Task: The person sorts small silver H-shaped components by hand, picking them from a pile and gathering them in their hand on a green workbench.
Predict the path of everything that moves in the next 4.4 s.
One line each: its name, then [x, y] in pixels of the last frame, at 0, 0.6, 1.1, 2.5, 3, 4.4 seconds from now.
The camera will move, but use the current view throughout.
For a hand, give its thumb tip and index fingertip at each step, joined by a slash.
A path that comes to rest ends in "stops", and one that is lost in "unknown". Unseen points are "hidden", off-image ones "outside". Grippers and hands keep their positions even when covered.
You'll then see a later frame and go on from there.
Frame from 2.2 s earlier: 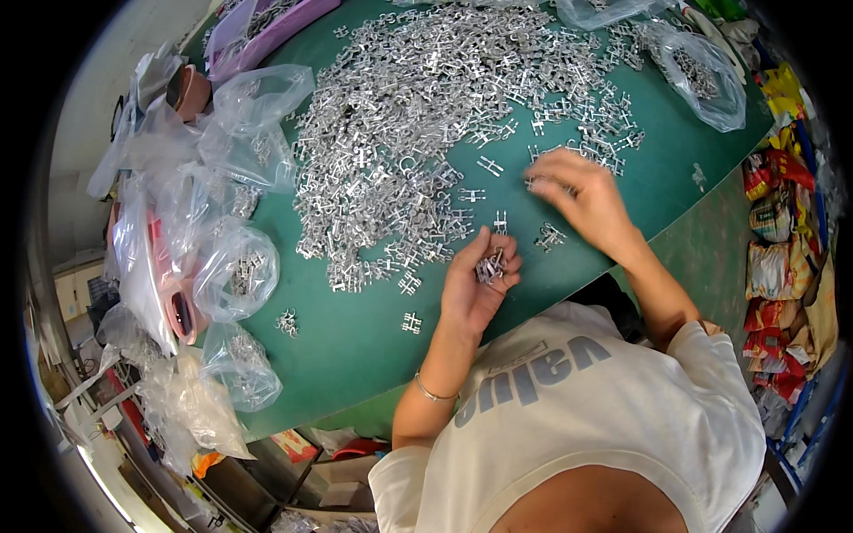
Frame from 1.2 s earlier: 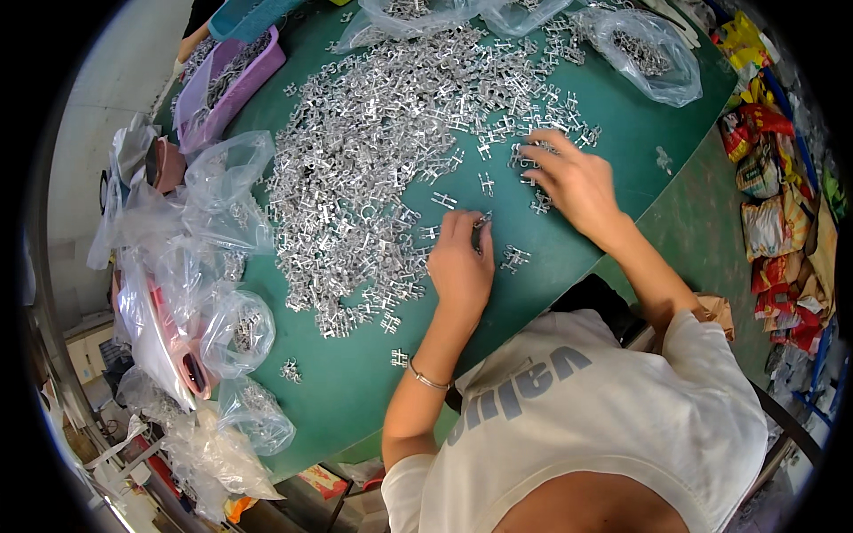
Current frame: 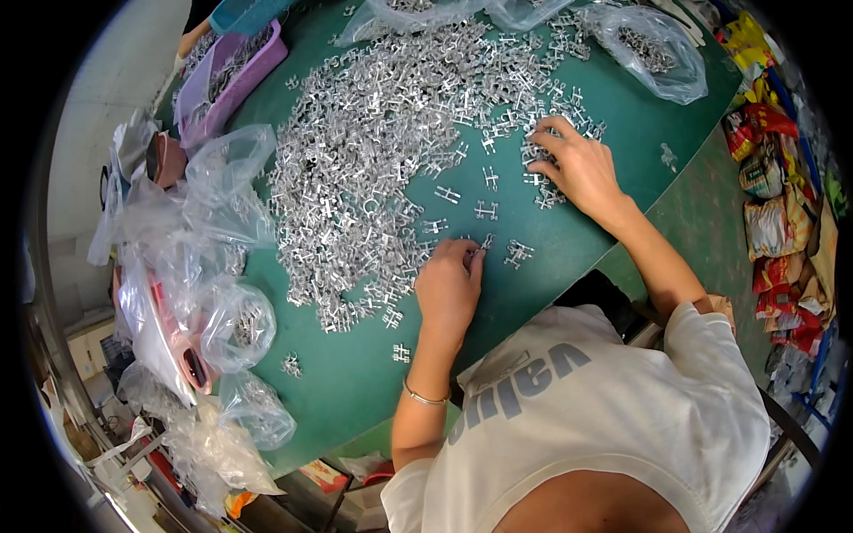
bunch of silver H-shaped components: hidden hidden [464, 232] [449, 303] [442, 317] hidden
bunch of silver H-shaped components: hidden hidden hidden [550, 234] [507, 243] hidden
left hand: [478, 253]/[471, 246] [486, 222]/[477, 211] [495, 220]/[490, 208] [470, 284]/[462, 267] [459, 295]/[449, 281] [387, 334]/[384, 329]
right hand: [537, 160]/[538, 142] [545, 134]/[547, 124] [540, 186]/[527, 186] [524, 242]/[521, 227] [488, 251]/[483, 231] [454, 251]/[447, 245]

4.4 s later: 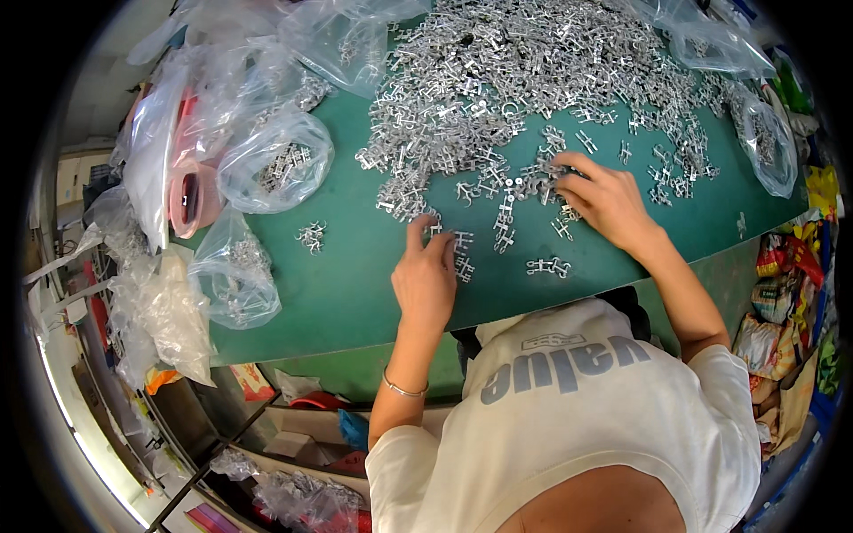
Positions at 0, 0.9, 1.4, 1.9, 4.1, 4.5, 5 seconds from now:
bunch of silver H-shaped components: hidden hidden [537, 230] hidden hidden [521, 218] [536, 230]
bunch of silver H-shaped components: hidden [623, 172] [606, 240] [614, 188] [629, 222] [630, 211] [624, 192]
left hand: [449, 244]/[448, 237] [519, 205]/[519, 182] [572, 226]/[570, 212] [517, 225]/[517, 214] [562, 200]/[569, 199] [545, 201]/[537, 187] [553, 207]/[557, 191]
right hand: [567, 194]/[565, 184] [600, 171]/[598, 172] [583, 218]/[580, 230] [599, 187]/[603, 162] [600, 202]/[609, 195] [598, 205]/[604, 189] [593, 160]/[596, 143]

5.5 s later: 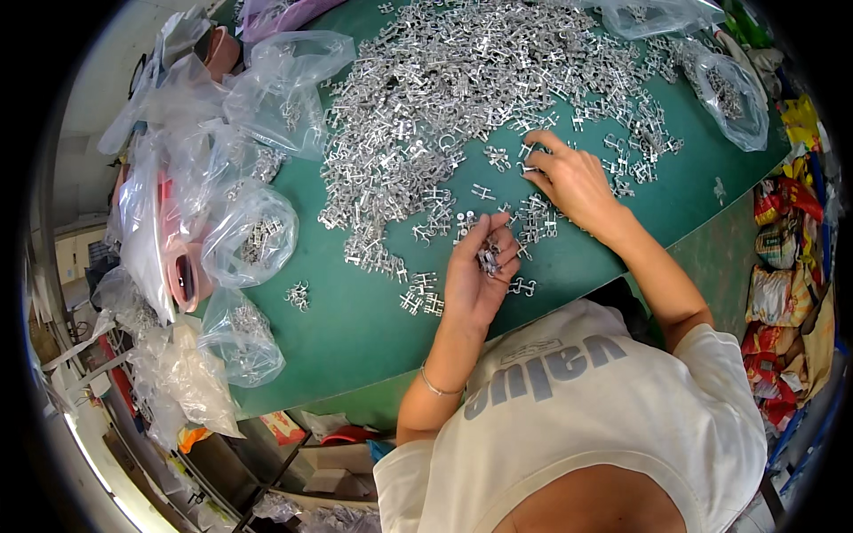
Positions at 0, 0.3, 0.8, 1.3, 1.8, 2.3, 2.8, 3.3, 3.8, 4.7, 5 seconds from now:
bunch of silver H-shaped components: [488, 259] [488, 266] [509, 255] [504, 270] [510, 254] [524, 267] [527, 271] [519, 266] [515, 267] [513, 262] [486, 272]
bunch of silver H-shaped components: [567, 180] [561, 169] [564, 211] [554, 155] [569, 203] [575, 172] [607, 202] [603, 192] [604, 194] [608, 165] [566, 211]
left hand: [477, 220]/[504, 217] [488, 225]/[506, 220] [504, 213]/[522, 206] [508, 231]/[518, 226] [502, 220]/[519, 212] [532, 247]/[539, 237] [532, 245]/[541, 235] [523, 238]/[532, 228] [517, 240]/[525, 230] [512, 236]/[520, 226] [481, 248]/[487, 236]
right hand: [535, 175]/[537, 168] [558, 158]/[553, 163] [533, 215]/[526, 212] [521, 154]/[522, 153] [536, 212]/[524, 196] [568, 181]/[573, 157] [596, 173]/[572, 179] [575, 201]/[573, 190] [575, 192]/[574, 184] [585, 161]/[587, 155] [546, 214]/[542, 185]

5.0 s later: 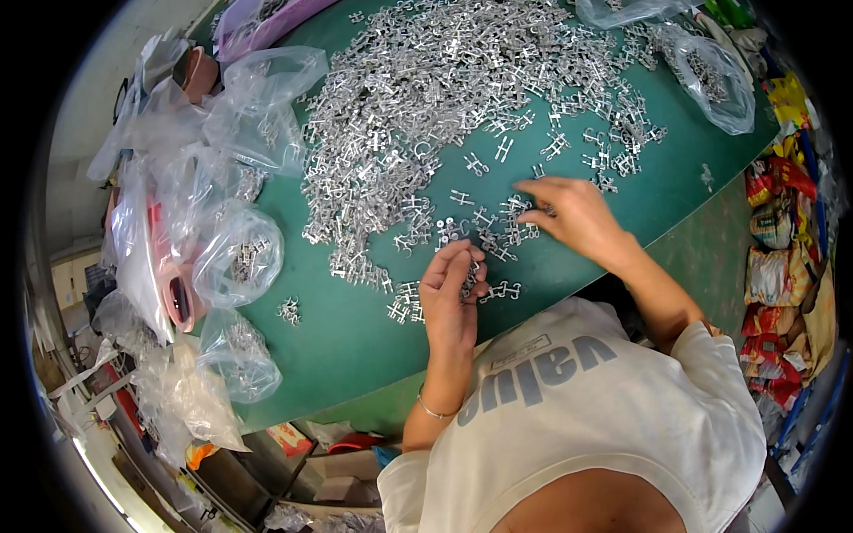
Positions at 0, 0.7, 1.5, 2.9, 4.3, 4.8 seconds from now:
bunch of silver H-shaped components: [548, 211] [543, 228] [537, 250] [534, 240] [524, 241] [527, 253]
left hand: [462, 254]/[468, 242] [452, 273]/[453, 259] [480, 262]/[483, 249] [495, 279]/[485, 262] [458, 270]/[483, 274] [489, 282]/[473, 256]
right hand: [527, 215]/[521, 186] [512, 226]/[509, 221] [504, 252]/[501, 246] [505, 253]/[496, 243] [494, 262]/[496, 260] [495, 265]/[498, 259]

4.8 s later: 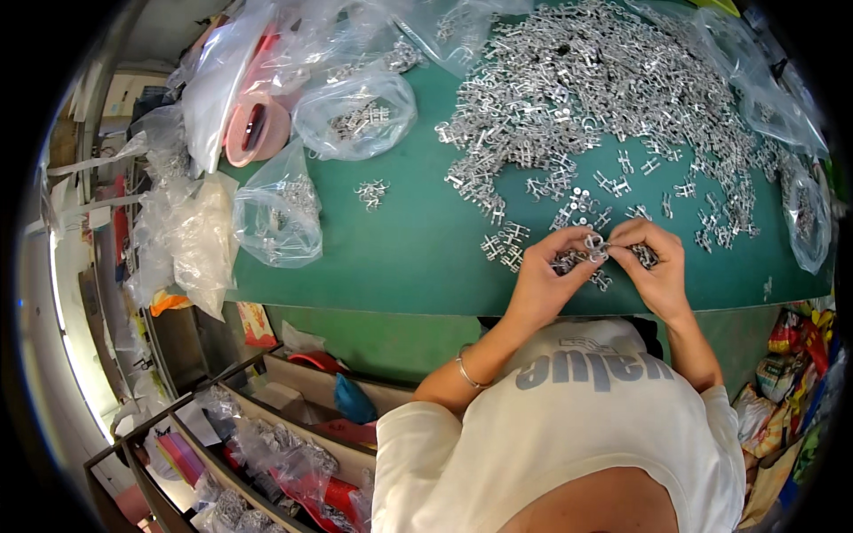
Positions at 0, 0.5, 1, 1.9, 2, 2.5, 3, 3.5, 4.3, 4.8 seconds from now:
bunch of silver H-shaped components: [568, 261] [581, 268] [541, 276] [526, 271] [524, 269] [516, 272] [526, 275] [535, 271] stops
bunch of silver H-shaped components: [644, 255] [639, 257] [599, 179] [622, 187] [624, 188] [635, 193] [661, 196] [650, 231] [678, 222] [653, 178]
left hand: [597, 262]/[592, 233] [586, 257]/[593, 231] [524, 247]/[554, 236] [508, 238]/[533, 229] [508, 236]/[531, 228] [502, 238]/[528, 232] [517, 239]/[536, 233] [524, 234]/[543, 237] stops
right hand: [611, 250]/[618, 246] [610, 251]/[610, 242] [567, 178]/[567, 159] [563, 207]/[551, 180] [580, 210]/[576, 190] [618, 185]/[618, 172] [635, 187]/[635, 180] [640, 203]/[633, 217] [682, 189]/[655, 174] [629, 165]/[629, 168]

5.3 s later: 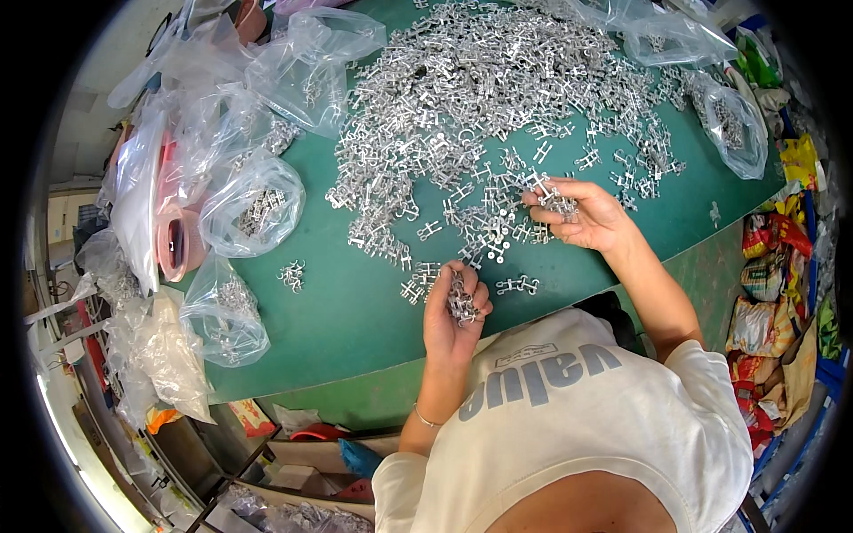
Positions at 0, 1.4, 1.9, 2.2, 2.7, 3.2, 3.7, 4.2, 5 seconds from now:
bunch of silver H-shaped components: [461, 301] [463, 299] [466, 297] [468, 292] [480, 282] [480, 288] [494, 285] [496, 290] [501, 291]
bunch of silver H-shaped components: [557, 203] [567, 180] [586, 175] [598, 174] [628, 165] hidden hidden hidden hidden
left hand: [441, 270]/[458, 268] [448, 269]/[461, 265] [447, 267]/[461, 265] [451, 262]/[462, 259] [463, 250]/[475, 250] [461, 252]/[472, 249] [479, 247]/[491, 245] [481, 255]/[492, 252] [485, 256]/[496, 253]
right hand: [554, 180]/[535, 183] [547, 184]/[543, 176] [586, 156]/[561, 150] [602, 144]/[583, 142] [629, 137]/[612, 135] [635, 19]/[602, 16] [571, 203]/[582, 160] [586, 117]/[602, 84] [641, 149]/[644, 139]

